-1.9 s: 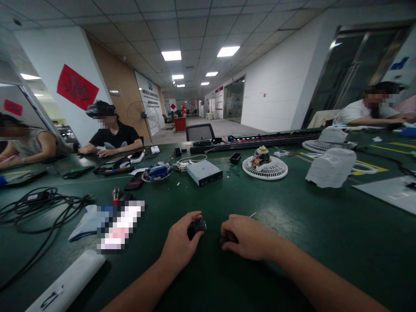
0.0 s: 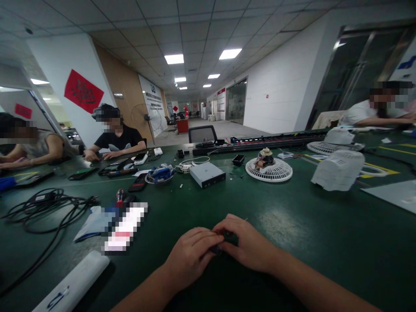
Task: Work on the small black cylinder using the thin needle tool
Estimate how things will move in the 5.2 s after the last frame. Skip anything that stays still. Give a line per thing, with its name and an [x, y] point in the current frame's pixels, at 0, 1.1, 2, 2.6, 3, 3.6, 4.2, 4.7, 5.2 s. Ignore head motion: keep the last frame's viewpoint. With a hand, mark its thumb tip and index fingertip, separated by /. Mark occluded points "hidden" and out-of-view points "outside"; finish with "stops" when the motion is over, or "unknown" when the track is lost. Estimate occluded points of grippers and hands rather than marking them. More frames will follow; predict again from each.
small black cylinder: [215, 247] [204, 231] [207, 236] [201, 227] [202, 229] [201, 228] stops
thin needle tool with red handle: [234, 231] [230, 217] [229, 218] [226, 214] [227, 214] [226, 217] [225, 215] [226, 210] [231, 210]
left hand: [216, 250]/[226, 239] [205, 238]/[203, 210] [208, 242]/[208, 216] [205, 233]/[201, 211] [204, 235]/[203, 213] [203, 233]/[203, 213] stops
right hand: [221, 245]/[213, 236] [233, 209]/[228, 213] [230, 207]/[229, 214] [228, 206]/[227, 212] [228, 207]/[226, 212] [227, 210]/[225, 214] [228, 210]/[224, 213] [230, 204]/[228, 208] [236, 202]/[232, 207]

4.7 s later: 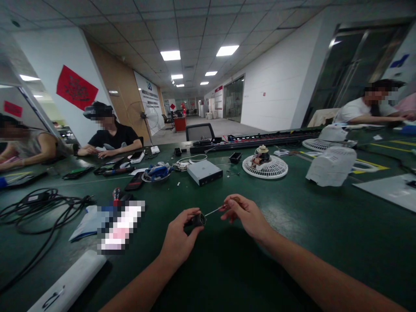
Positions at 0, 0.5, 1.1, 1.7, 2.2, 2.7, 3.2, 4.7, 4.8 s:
small black cylinder: [196, 222] [196, 223] [195, 223] [201, 227] [200, 226] [200, 227] [203, 230] [207, 236] [206, 231]
thin needle tool with red handle: [222, 207] [227, 207] [220, 214] [223, 216] [230, 215] [248, 208] [235, 215] [234, 223] [227, 216]
left hand: [200, 227]/[200, 211] [198, 229]/[201, 211] [197, 227]/[199, 210] [202, 234]/[205, 215] [200, 232]/[204, 213] [201, 235]/[204, 213] [204, 238]/[207, 215] [209, 243]/[215, 227] [207, 238]/[211, 221]
right hand: [227, 201]/[224, 205] [232, 199]/[228, 204] [223, 211]/[219, 210] [223, 212]/[220, 214] [225, 213]/[220, 218] [229, 213]/[225, 209] [221, 219]/[218, 218] [220, 234]/[214, 231] [224, 221]/[215, 215]

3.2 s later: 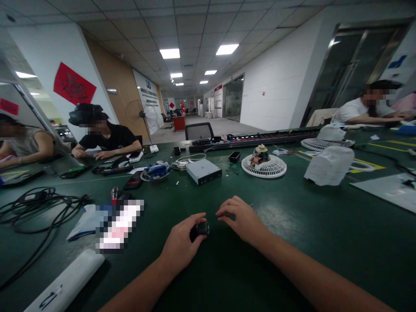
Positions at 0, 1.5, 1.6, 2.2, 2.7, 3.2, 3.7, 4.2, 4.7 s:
thin needle tool with red handle: [233, 214] [232, 222] [225, 215] [225, 210] [222, 211] [227, 212] [228, 214] [225, 211] [223, 213]
left hand: [202, 236]/[206, 214] [207, 241]/[213, 226] [205, 237]/[209, 220] [202, 233]/[202, 212] [201, 231]/[201, 211] [204, 236]/[207, 216] [202, 232]/[203, 214] stops
right hand: [220, 218]/[216, 217] [218, 232]/[213, 229] [222, 219]/[213, 214] [227, 207]/[225, 205] [224, 208]/[221, 210] [229, 206]/[226, 212] [231, 209]/[227, 214] [228, 208]/[224, 210] [226, 206]/[223, 209]

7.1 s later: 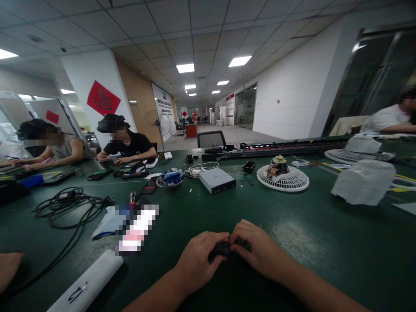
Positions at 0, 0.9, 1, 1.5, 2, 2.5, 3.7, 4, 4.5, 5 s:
small black cylinder: [221, 249] [227, 254] [227, 254] [217, 236] [215, 235] [212, 232] [213, 233] [213, 235] [211, 236] [221, 246]
thin needle tool with red handle: [246, 237] [251, 236] [248, 236] [246, 227] [242, 230] [239, 225] [237, 224] [241, 223] [255, 239] [248, 235]
left hand: [223, 259]/[230, 238] [226, 261]/[237, 244] [227, 261]/[238, 243] [216, 245]/[222, 224] [214, 242]/[219, 222] [213, 240]/[216, 221] [213, 240]/[217, 221] [214, 243]/[218, 222] [212, 242]/[216, 221] [221, 256]/[227, 230]
right hand: [235, 248]/[233, 249] [237, 250]/[236, 251] [237, 250]/[237, 253] [246, 228]/[235, 221] [243, 226]/[238, 229] [242, 222]/[238, 225] [241, 220]/[236, 222] [245, 219]/[240, 221] [243, 260]/[239, 252] [236, 245]/[229, 245]

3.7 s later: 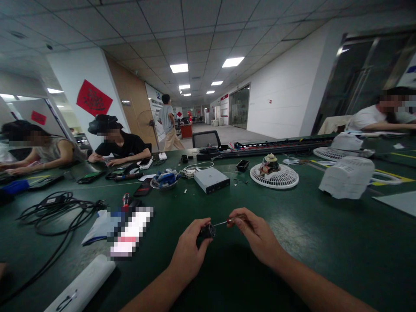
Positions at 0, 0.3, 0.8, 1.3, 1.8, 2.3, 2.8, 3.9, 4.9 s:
small black cylinder: [207, 232] [208, 234] [205, 235] [215, 244] [217, 247] [217, 245] [207, 232] [208, 233] [208, 235]
thin needle tool with red handle: [230, 222] [234, 221] [248, 235] [241, 232] [242, 232] [234, 233] [241, 223] [235, 224] [232, 223]
left hand: [208, 239]/[211, 220] [208, 241]/[212, 221] [207, 240]/[210, 220] [215, 254]/[220, 229] [219, 257]/[225, 236] [219, 253]/[222, 235] [209, 240]/[208, 220] [209, 242]/[209, 221] [209, 242]/[213, 223]
right hand: [234, 218]/[229, 220] [237, 217]/[233, 219] [237, 257]/[233, 249] [230, 243]/[223, 243] [226, 245]/[225, 249] [232, 244]/[225, 238] [244, 218]/[236, 215] [237, 220]/[234, 223] [234, 216]/[231, 220]

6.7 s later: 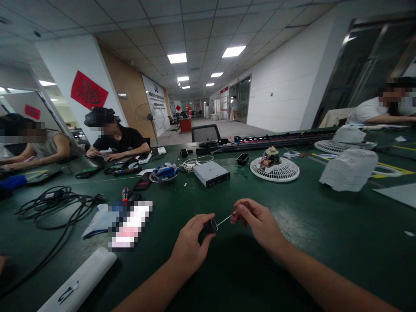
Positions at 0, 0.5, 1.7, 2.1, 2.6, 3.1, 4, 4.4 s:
small black cylinder: [209, 227] [209, 228] [207, 227] [208, 228] [210, 233] [215, 235] [221, 246] [217, 233]
thin needle tool with red handle: [233, 214] [235, 216] [258, 234] [251, 232] [243, 230] [238, 232] [235, 233] [237, 216]
left hand: [210, 234]/[215, 215] [210, 235]/[214, 214] [208, 234]/[211, 213] [208, 234]/[211, 213] [211, 240]/[214, 218] [218, 245]/[220, 227] [224, 253]/[227, 240] [216, 240]/[220, 227]
right hand: [236, 205]/[234, 209] [237, 207]/[234, 212] [240, 289]/[242, 266] [225, 227]/[234, 224] [231, 237]/[229, 233] [229, 234]/[219, 232] [232, 246]/[224, 238] [234, 220]/[224, 213]

